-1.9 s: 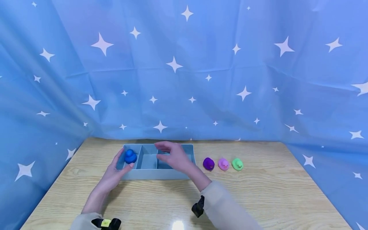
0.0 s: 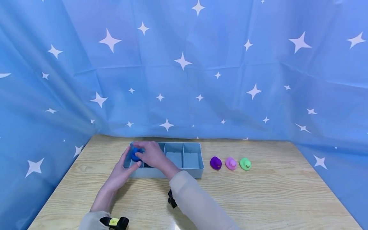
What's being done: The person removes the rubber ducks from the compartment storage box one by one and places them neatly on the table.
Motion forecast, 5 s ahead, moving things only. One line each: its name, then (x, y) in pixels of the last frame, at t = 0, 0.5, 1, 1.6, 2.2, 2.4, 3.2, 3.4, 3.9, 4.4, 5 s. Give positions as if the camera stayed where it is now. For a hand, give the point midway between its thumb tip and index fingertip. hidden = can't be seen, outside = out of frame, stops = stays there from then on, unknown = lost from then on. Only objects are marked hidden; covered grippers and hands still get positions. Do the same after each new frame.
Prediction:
right hand: (138, 149) (138, 147) (138, 149) (139, 148) (138, 150) (138, 150) (138, 150) (138, 150) (137, 152) (138, 155) (137, 157)

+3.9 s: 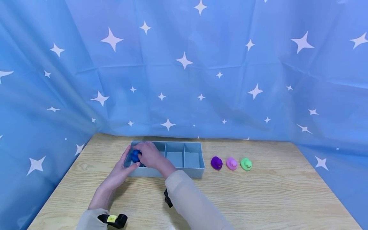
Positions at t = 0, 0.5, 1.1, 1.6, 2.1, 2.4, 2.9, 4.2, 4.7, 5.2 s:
blue rubber duck: (136, 156) (135, 157) (135, 159) (134, 160) (135, 159) (135, 160) (135, 159) (157, 144) (178, 152) (193, 161)
right hand: (138, 151) (139, 154) (137, 156) (137, 158) (136, 157) (137, 157) (137, 154) (163, 139) (184, 146) (199, 155)

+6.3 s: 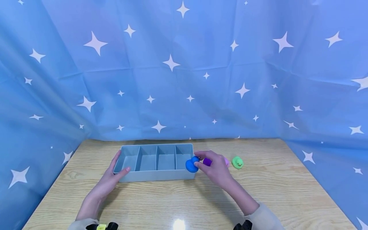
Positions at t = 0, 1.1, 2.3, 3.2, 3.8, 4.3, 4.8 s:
blue rubber duck: (193, 164) (201, 164) (221, 159) (245, 155) (253, 158) (251, 161) (251, 161)
right hand: (199, 160) (208, 159) (229, 154) (253, 152) (261, 155) (259, 158) (258, 160)

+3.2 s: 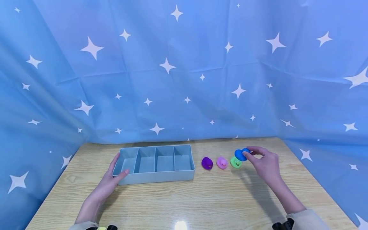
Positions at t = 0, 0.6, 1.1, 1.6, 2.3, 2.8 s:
blue rubber duck: (242, 154) (251, 158) stops
right hand: (250, 151) (258, 154) (257, 157) stops

